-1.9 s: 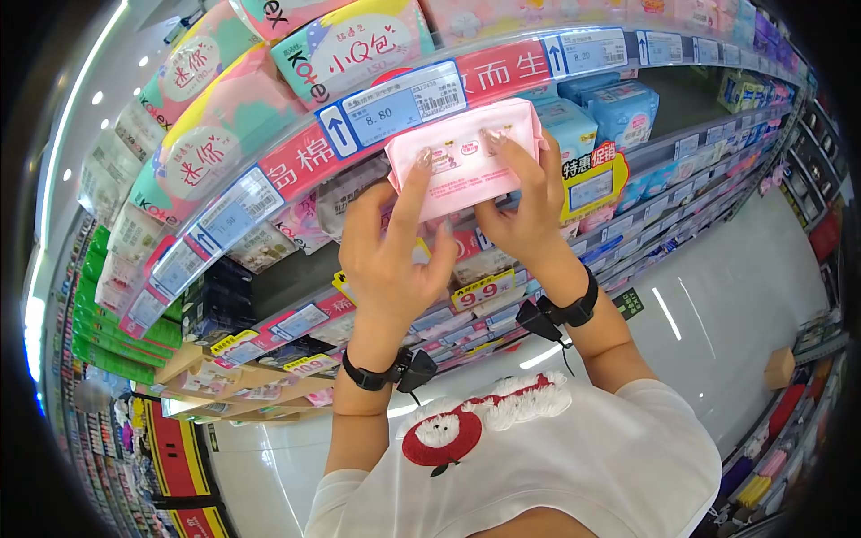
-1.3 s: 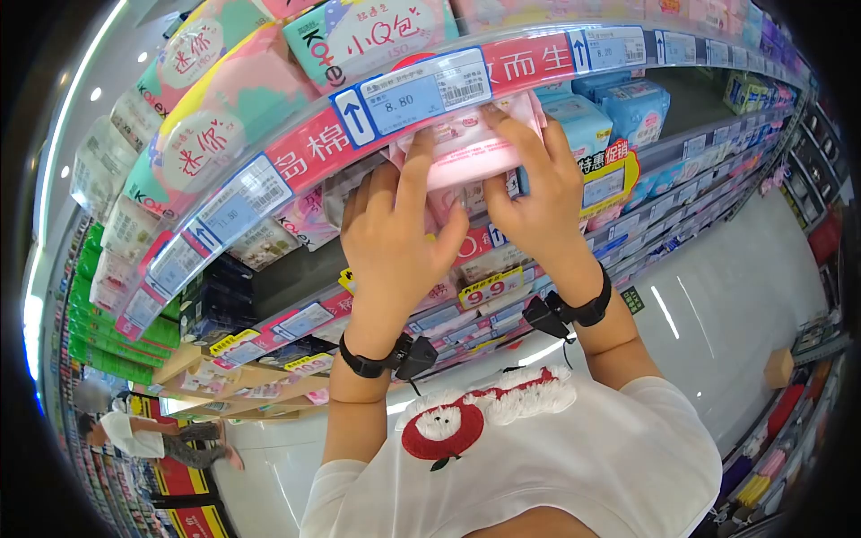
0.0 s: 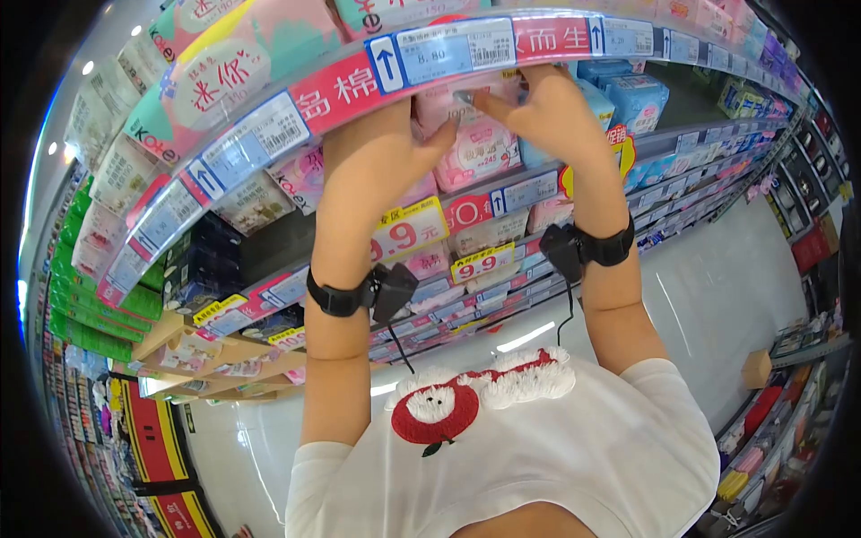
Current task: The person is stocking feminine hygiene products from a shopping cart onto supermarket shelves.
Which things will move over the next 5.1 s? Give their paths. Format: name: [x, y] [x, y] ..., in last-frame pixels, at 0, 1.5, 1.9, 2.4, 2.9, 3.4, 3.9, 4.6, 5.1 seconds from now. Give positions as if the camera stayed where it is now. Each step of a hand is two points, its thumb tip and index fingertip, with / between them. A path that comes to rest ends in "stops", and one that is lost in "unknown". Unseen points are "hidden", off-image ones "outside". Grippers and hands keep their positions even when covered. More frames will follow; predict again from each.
pink sanitary pad pack: [464, 102] [435, 91] [436, 93] [439, 95] [441, 93] [445, 93] [452, 92] stops
left hand: [444, 128]/[417, 94] [413, 100]/[394, 87] [417, 98]/[402, 83] [423, 104]/[407, 85] [427, 103]/[407, 78] [423, 103]/[406, 83] [425, 115]/[425, 85] [422, 112]/[421, 81] [501, 260]/[508, 216]
right hand: [474, 96]/[485, 61] [443, 75]/[453, 52] [452, 64]/[460, 44] [481, 84]/[482, 53] [552, 56]/[566, 43] [539, 62]/[547, 43] [540, 67]/[549, 47] [537, 61]/[547, 57] [568, 202]/[561, 178]

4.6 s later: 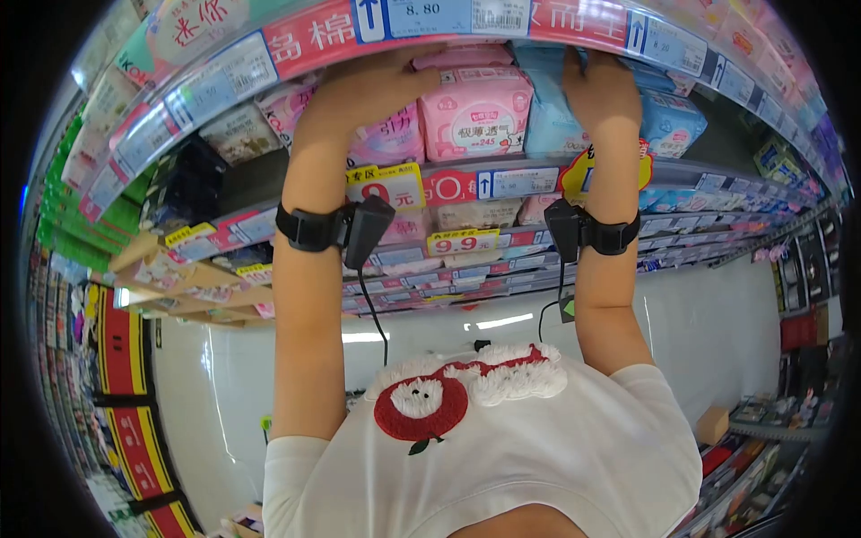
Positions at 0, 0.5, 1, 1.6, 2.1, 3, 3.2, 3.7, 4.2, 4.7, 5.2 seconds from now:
blue sanitary pad pack: hidden hidden [377, 482] [377, 482] [377, 482] [390, 463] [375, 477] [307, 530] outside outside [525, 431]
left hand: [424, 73]/[434, 41] [470, 249]/[487, 204] [382, 427]/[342, 417] [382, 519]/[381, 523] [383, 501]/[385, 502] [388, 468]/[401, 466] [364, 485]/[379, 482] outside outside outside/[380, 537] [525, 457]/[488, 459]
right hand: [568, 49]/[583, 49] [556, 207]/[555, 179] [372, 410]/[358, 405] [379, 490]/[370, 483] [357, 475]/[360, 469] [377, 466]/[384, 463] [368, 473]/[376, 468] [304, 516]/[298, 499] outside outside [549, 418]/[548, 379]

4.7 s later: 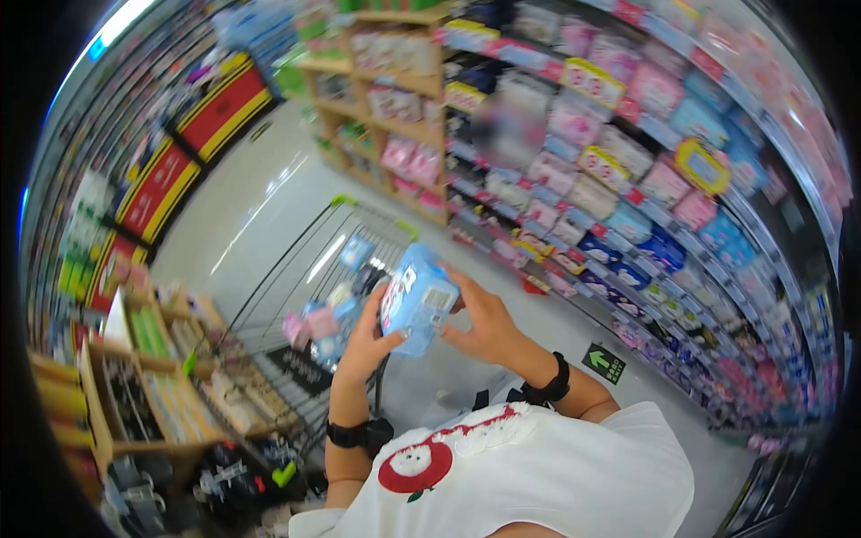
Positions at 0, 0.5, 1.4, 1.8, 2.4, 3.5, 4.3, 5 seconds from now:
blue sanitary pad pack: [417, 300] [627, 232] [723, 206] [739, 192] [776, 192] [778, 181] [771, 172] [764, 155]
left hand: [409, 336]/[392, 284] [608, 268]/[612, 198] [697, 221]/[717, 190] [717, 190]/[736, 176] [753, 197]/[769, 174] [768, 161]/[762, 148] [767, 153]/[759, 142] [761, 154]/[755, 134]
right hand: [439, 327]/[446, 268] [636, 256]/[647, 228] [723, 219]/[745, 216] [739, 203]/[761, 211] [767, 207]/[788, 206] [781, 192]/[790, 188] [784, 169]/[780, 173] [783, 147]/[778, 145]

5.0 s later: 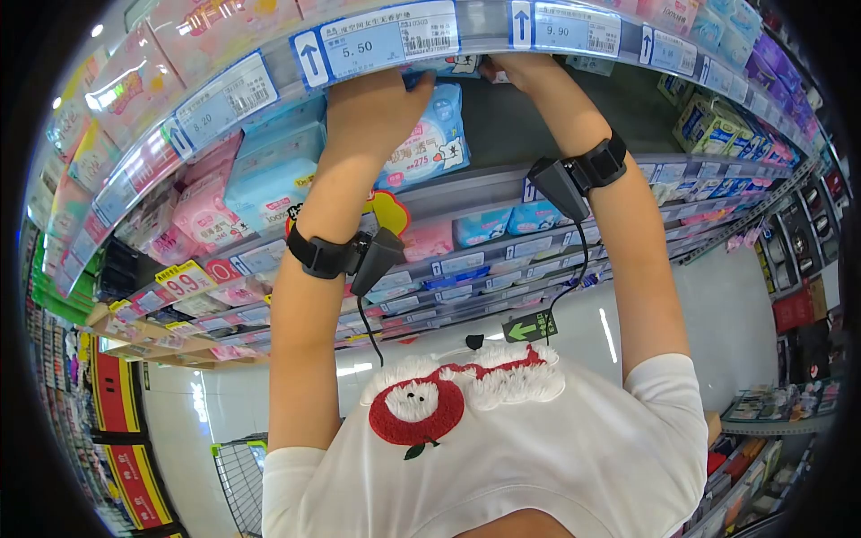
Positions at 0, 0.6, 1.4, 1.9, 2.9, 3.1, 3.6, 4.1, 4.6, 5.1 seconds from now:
blue sanitary pad pack: [444, 66] [393, 78] [396, 81] [405, 85] [410, 84] [410, 85] [407, 72] [397, 57] [394, 45] [400, 42]
left hand: [431, 77]/[396, 53] [370, 95]/[341, 70] [362, 98]/[345, 82] [365, 99]/[351, 79] [386, 89]/[362, 57] [388, 89]/[361, 53] [392, 88]/[358, 56] [395, 78]/[371, 37] [375, 75]/[366, 29] [407, 68]/[398, 23]
right hand: [469, 6]/[462, 12] [415, 48]/[420, 41] [449, 19]/[453, 5] [449, 29]/[453, 10] [436, 42]/[442, 12] [430, 43]/[436, 10] [403, 42]/[404, 5] [391, 17]/outside outside [399, 15]/[386, 13]

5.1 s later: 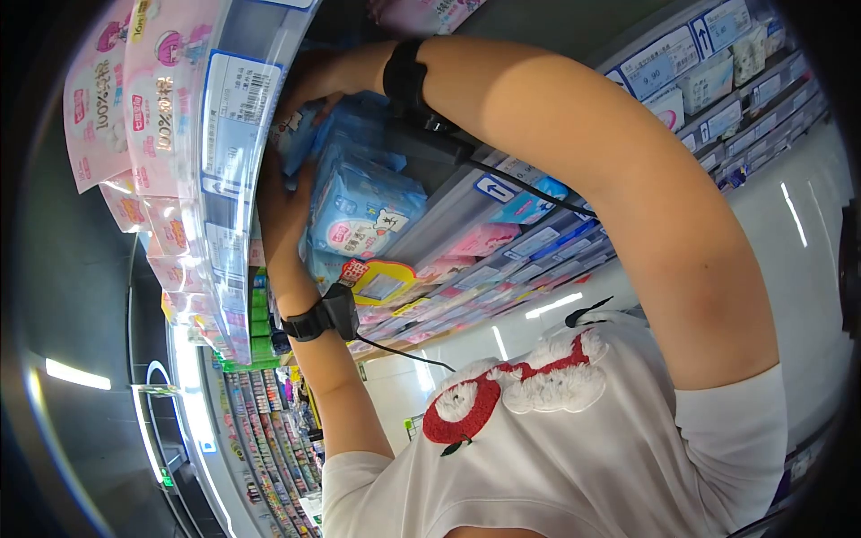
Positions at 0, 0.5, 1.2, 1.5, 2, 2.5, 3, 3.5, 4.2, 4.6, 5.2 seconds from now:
left hand: [310, 156]/[273, 132] [295, 162]/[265, 143] [295, 162]/[263, 154] [298, 165]/[273, 156] [299, 164]/[283, 153] [305, 170]/[287, 157] [302, 177]/[291, 156] [295, 166]/[276, 147] [350, 288]/[298, 258] [341, 483]/[312, 457] [383, 495]/[346, 519]

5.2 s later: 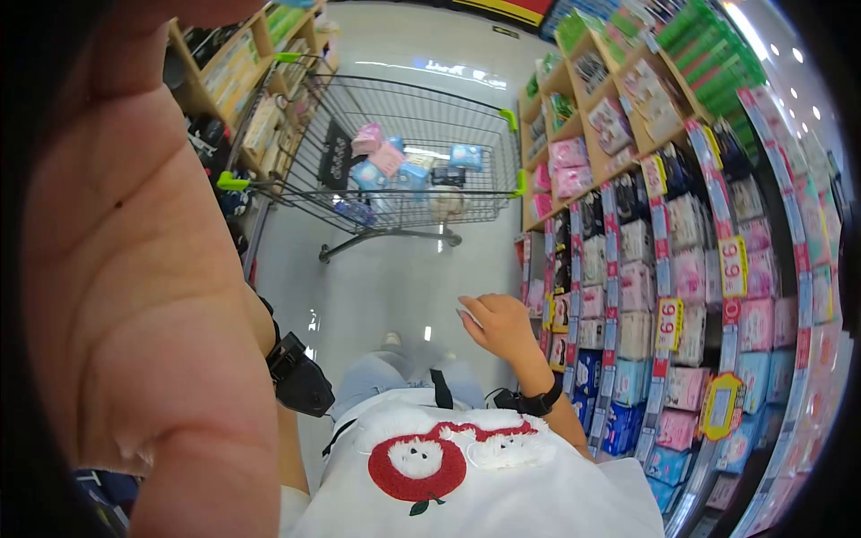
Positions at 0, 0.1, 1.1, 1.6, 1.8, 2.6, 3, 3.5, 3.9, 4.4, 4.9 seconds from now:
pink 100% cotton pad pack: [386, 159] [386, 159] [386, 159] [386, 159] [411, 157] [424, 155] [458, 151] [580, 179] [638, 203] [640, 197] [668, 205]
left hand: [308, 328]/[228, 238] [261, 299]/[180, 225] [417, 168]/[401, 169] [396, 169]/[389, 174] [400, 165]/[399, 170] [423, 161]/[419, 164] [439, 152]/[445, 155] [537, 186]/[568, 138] [600, 192]/[625, 181] [622, 184]/[646, 181] [633, 184]/[667, 203]
right hand: [468, 314]/[469, 303] [454, 303]/[454, 292] [466, 170]/[465, 178] [425, 147]/[429, 157] [421, 154]/[427, 165] [427, 169]/[431, 178] [464, 157]/[469, 161] [611, 222]/[598, 206] [653, 283]/[637, 252] [604, 241]/[684, 260] [631, 262]/[697, 276]

